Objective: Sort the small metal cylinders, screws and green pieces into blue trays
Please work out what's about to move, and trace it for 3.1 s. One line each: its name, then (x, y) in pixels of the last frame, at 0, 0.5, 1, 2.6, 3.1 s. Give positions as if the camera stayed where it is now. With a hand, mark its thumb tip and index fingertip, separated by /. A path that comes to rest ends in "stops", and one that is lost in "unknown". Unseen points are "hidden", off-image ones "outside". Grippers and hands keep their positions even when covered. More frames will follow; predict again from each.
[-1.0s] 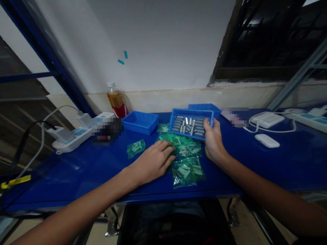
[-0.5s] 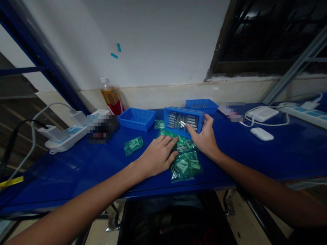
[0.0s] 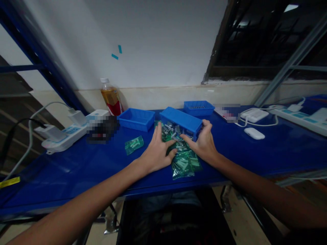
blue plastic tray: (181, 121) (177, 121) (174, 92) (170, 106) (170, 106)
batch of metal cylinders: (176, 133) (178, 143) stops
batch of small screws: (198, 107) (198, 107) hidden hidden (197, 113)
left hand: (176, 150)/(177, 140) (176, 151)/(175, 140) (175, 151)/(172, 141) (169, 133)/(170, 123) (171, 142)/(173, 129)
right hand: (182, 135)/(199, 120) (180, 137)/(195, 119) (182, 81)/(188, 83) unknown

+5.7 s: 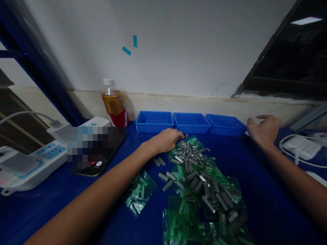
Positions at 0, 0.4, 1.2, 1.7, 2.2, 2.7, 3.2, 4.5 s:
left hand: (177, 139)/(185, 139) (180, 141)/(182, 140) (178, 141)/(179, 143) (183, 138)/(180, 141) (195, 135)/(193, 137) (198, 140)/(197, 136) (195, 136)/(191, 143) (195, 138)/(195, 138)
right hand: (247, 119)/(253, 120) (198, 142)/(195, 142) (192, 141)/(192, 145) (193, 141)/(191, 142) (196, 138)/(196, 136) (200, 133)/(200, 139) (198, 140)/(196, 137) (200, 141)/(197, 138)

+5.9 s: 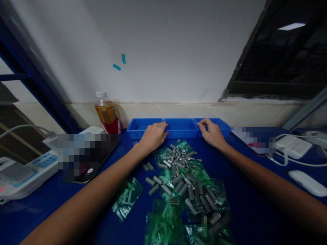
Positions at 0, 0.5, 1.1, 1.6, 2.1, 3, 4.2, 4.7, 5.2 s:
small metal cylinder: (198, 123) (194, 119) (171, 125) (172, 125) (170, 124) hidden hidden hidden hidden
small metal cylinder: hidden hidden hidden hidden hidden hidden (182, 142) (183, 141) (178, 119)
left hand: (168, 133)/(169, 126) (168, 133)/(169, 124) (181, 164)/(179, 158) (151, 167)/(154, 159) (157, 158)/(158, 158) (172, 147)/(175, 145) (181, 143)/(186, 140) (181, 142)/(179, 145) (146, 160)/(157, 158)
right hand: (199, 124)/(198, 125) (194, 121)/(195, 122) (171, 126)/(173, 126) (171, 124)/(172, 125) (169, 124)/(172, 126) (203, 120)/(204, 120) (184, 146)/(182, 149) (183, 145)/(182, 141) (177, 123)/(178, 123)

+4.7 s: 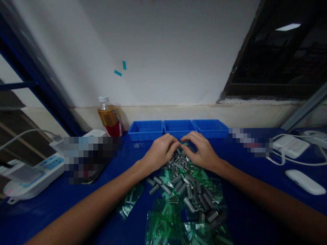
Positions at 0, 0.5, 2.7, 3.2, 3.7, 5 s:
small metal cylinder: (181, 142) (177, 121) hidden hidden hidden hidden
left hand: (179, 143)/(178, 146) (146, 162)/(156, 159) unknown
right hand: (181, 146)/(180, 142) (176, 125)/(177, 125) (191, 172)/(186, 169) (191, 171)/(186, 169) (187, 175)/(188, 172) unknown

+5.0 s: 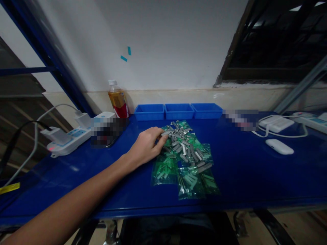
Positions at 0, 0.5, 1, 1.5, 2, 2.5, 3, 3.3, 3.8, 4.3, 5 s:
small metal cylinder: hidden hidden hidden hidden hidden (170, 134) (172, 139) (174, 138) (171, 138) (176, 111) (169, 106)
left hand: (167, 136)/(165, 140) (169, 138)/(164, 144) (169, 134)/(166, 148) (173, 145)/(173, 134) (168, 137)/(168, 142) (166, 136)/(166, 139) (171, 144)/(172, 138) (171, 140)/(170, 144) (169, 140)/(170, 139) (161, 133)/(161, 130) (159, 131)/(158, 129)

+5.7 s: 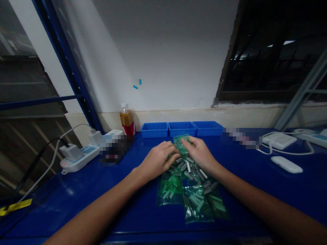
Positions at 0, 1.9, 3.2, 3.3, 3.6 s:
small green plastic bag of pieces: (181, 144) (156, 121) hidden hidden hidden
small green plastic bag of pieces: (138, 166) (138, 166) (154, 167) (157, 160) (171, 146)
left hand: (179, 156)/(180, 157) (157, 119)/(159, 121) (155, 157)/(152, 157) (156, 152)/(153, 152) (164, 143)/(162, 143)
right hand: (181, 140)/(179, 146) (181, 146)/(177, 143) (173, 158)/(171, 156) (173, 157)/(170, 156) (175, 141)/(171, 151)

